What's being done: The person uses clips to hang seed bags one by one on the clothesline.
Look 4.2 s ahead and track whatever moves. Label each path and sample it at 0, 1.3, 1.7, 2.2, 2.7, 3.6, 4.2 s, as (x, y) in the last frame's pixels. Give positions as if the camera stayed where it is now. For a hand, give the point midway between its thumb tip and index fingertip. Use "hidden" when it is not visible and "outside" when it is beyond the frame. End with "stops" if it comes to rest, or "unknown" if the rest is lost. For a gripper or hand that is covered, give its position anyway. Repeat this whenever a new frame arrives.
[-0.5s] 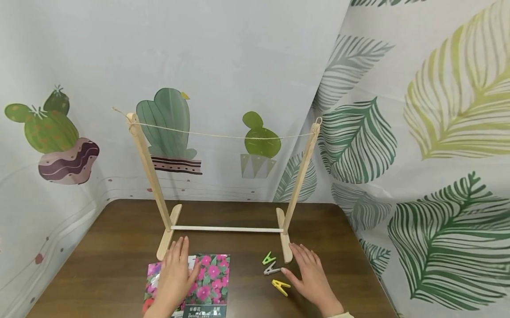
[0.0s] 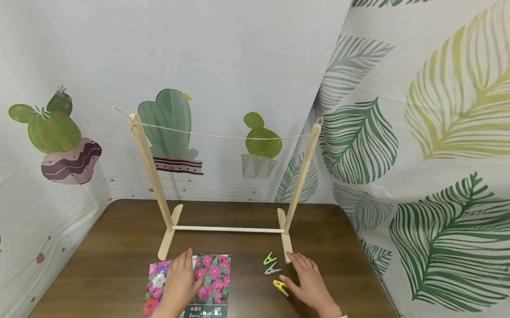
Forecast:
yellow clip: (280, 286) (280, 285) (280, 286) (280, 286) (280, 284) (277, 275) (276, 273)
left hand: (197, 264) (203, 289) (204, 288) (203, 289) (199, 285) (197, 278) (196, 277)
right hand: (285, 266) (280, 285) (284, 292) (286, 294) (285, 290) (283, 277) (281, 273)

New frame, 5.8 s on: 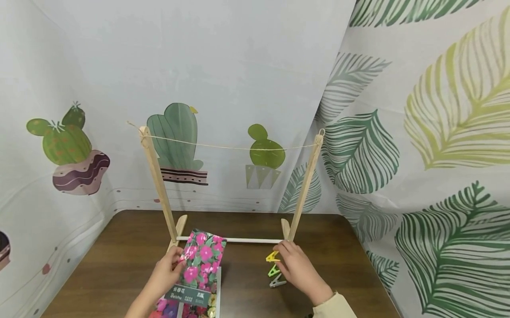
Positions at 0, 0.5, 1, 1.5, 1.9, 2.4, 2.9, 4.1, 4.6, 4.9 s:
pink-flower seed packet with green label: (198, 269) (191, 254) (185, 242) (182, 226) (182, 214) (180, 202) (178, 192) (171, 177) stops
yellow clip: (273, 257) (268, 251) (261, 245) (255, 240) (251, 233) (253, 208) (247, 183) (207, 124) (184, 123) (178, 131)
left hand: (185, 261) (177, 246) (170, 233) (164, 218) (162, 207) (157, 195) (156, 187) (150, 170) stops
right hand: (275, 258) (271, 250) (264, 245) (257, 239) (253, 232) (255, 208) (252, 184) (209, 122) (186, 124) (179, 131)

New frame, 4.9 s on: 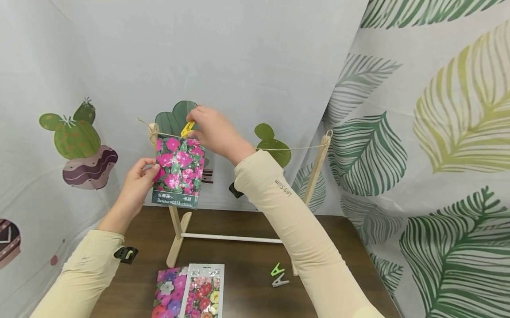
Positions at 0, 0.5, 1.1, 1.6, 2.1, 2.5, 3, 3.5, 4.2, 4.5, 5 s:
yellow clip: (187, 129) (183, 131) (182, 132) (182, 133) (182, 135) (181, 136) (181, 135) (180, 137) stops
right hand: (188, 129) (184, 132) (182, 132) (182, 129) (182, 129) (179, 130) (179, 129) (179, 131) stops

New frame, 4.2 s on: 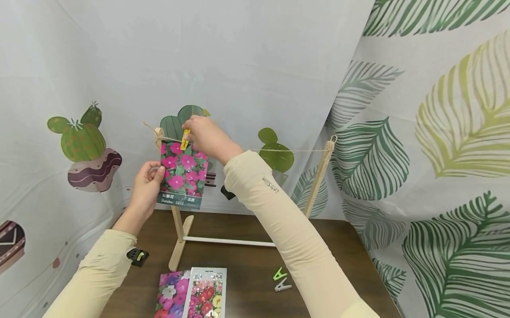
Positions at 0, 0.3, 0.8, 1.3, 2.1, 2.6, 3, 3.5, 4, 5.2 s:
left hand: (165, 166) (167, 169) (167, 172) (167, 175) (164, 177) (162, 177) (162, 178) (164, 180) (173, 186) (192, 214)
right hand: (183, 134) (182, 132) (181, 134) (182, 138) (186, 140) (199, 141) (208, 144) (217, 152) (227, 166) (250, 192)

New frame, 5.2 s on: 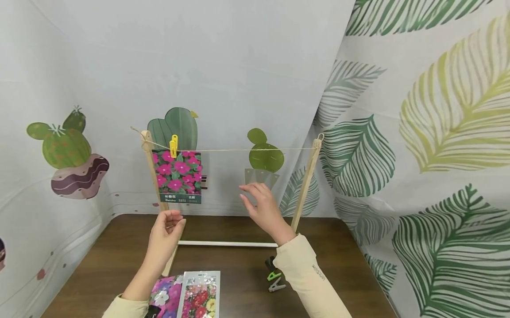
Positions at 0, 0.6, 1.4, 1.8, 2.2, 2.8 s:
left hand: (181, 218) (189, 233) (193, 259) (194, 269) (194, 275) (192, 290)
right hand: (240, 192) (246, 204) (259, 222) (265, 233) (270, 241) (277, 251)

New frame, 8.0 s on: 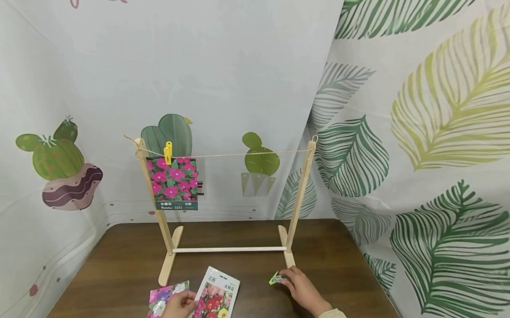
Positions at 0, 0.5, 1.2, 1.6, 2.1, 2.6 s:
white seed packet with mixed flowers: hidden (215, 295) (212, 287) (211, 284) (211, 278) (211, 275)
grey clip: (278, 278) (279, 275) (280, 273) (278, 272) stops

